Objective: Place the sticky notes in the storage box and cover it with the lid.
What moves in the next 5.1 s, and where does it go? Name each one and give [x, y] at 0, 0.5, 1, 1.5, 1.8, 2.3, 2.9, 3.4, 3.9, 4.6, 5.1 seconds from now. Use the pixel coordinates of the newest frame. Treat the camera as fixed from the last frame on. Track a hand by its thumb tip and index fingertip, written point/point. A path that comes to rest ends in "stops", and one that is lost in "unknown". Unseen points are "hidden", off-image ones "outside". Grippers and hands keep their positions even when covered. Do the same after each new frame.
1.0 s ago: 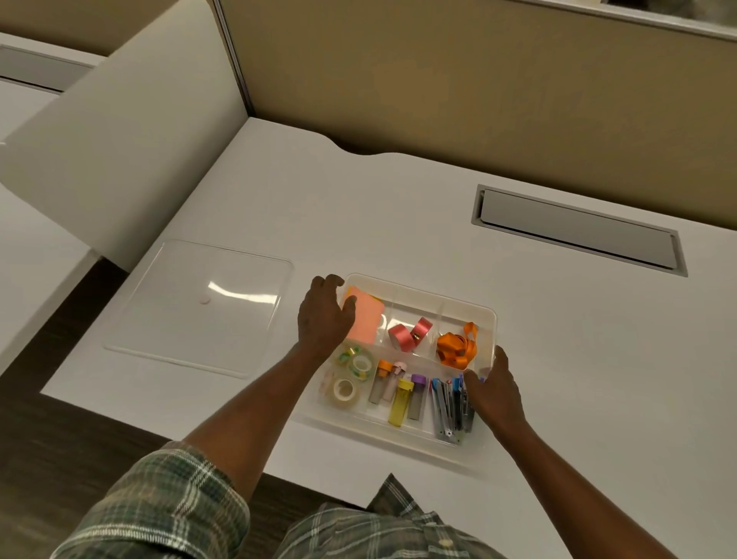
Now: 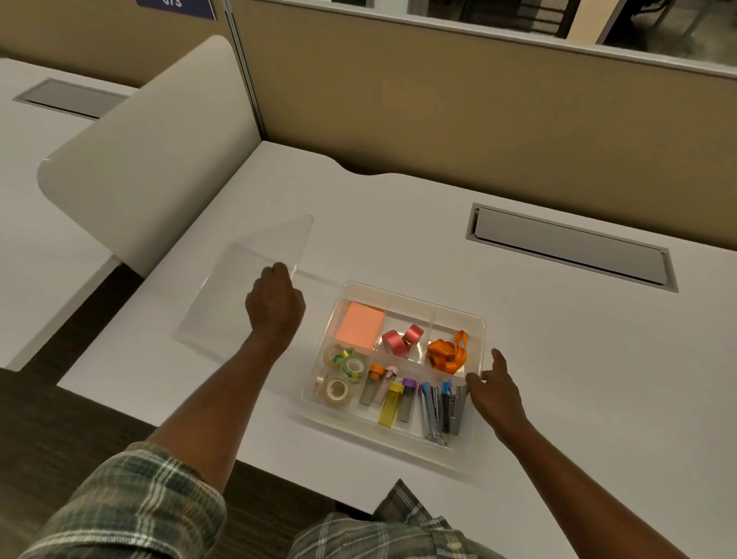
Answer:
clear plastic lid: [244, 290] [475, 217] [443, 351] [403, 365] [400, 361] [399, 358] [400, 360] [393, 387] [402, 357] stops
left hand: [282, 295]/[282, 287] [429, 234]/[411, 229] [353, 331]/[350, 324] [319, 349]/[318, 339] [328, 330]/[325, 318] [348, 280]/[348, 290] [358, 277]/[345, 297] [349, 295]/[344, 313] [366, 371]/[333, 330] [377, 385]/[351, 341] [385, 388]/[354, 338]
right hand: [464, 370]/[493, 350] [539, 306]/[542, 300] [523, 378]/[515, 373] [484, 383]/[479, 377] [483, 374]/[478, 372] [484, 313]/[477, 330] [480, 310]/[473, 326] [476, 331]/[471, 344] [444, 383]/[483, 366] [422, 367]/[462, 333] [404, 329]/[423, 291]

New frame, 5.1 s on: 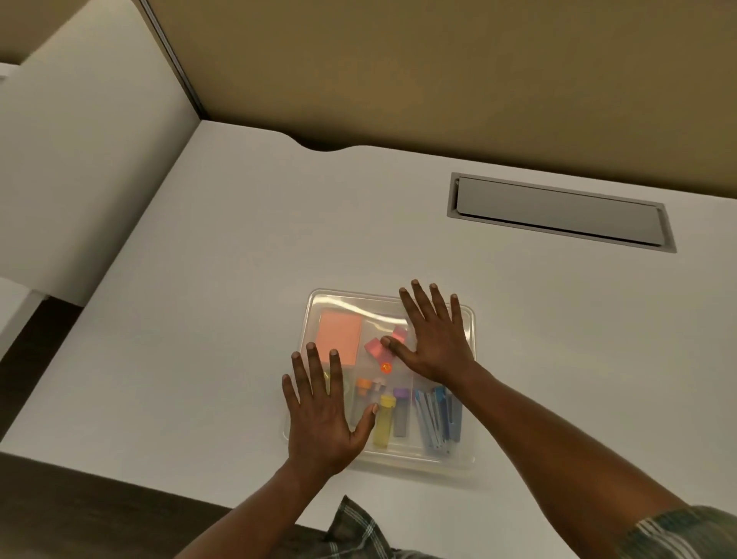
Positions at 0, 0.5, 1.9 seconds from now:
clear plastic lid: [386, 371] [385, 370] [257, 311]
clear storage box with stationery: [385, 384] [379, 383] [242, 323]
left hand: [372, 407]/[333, 354] [316, 302]/[307, 305] [169, 288]/[184, 297]
right hand: [388, 338]/[405, 290] [451, 350]/[476, 331] [338, 290]/[333, 291]

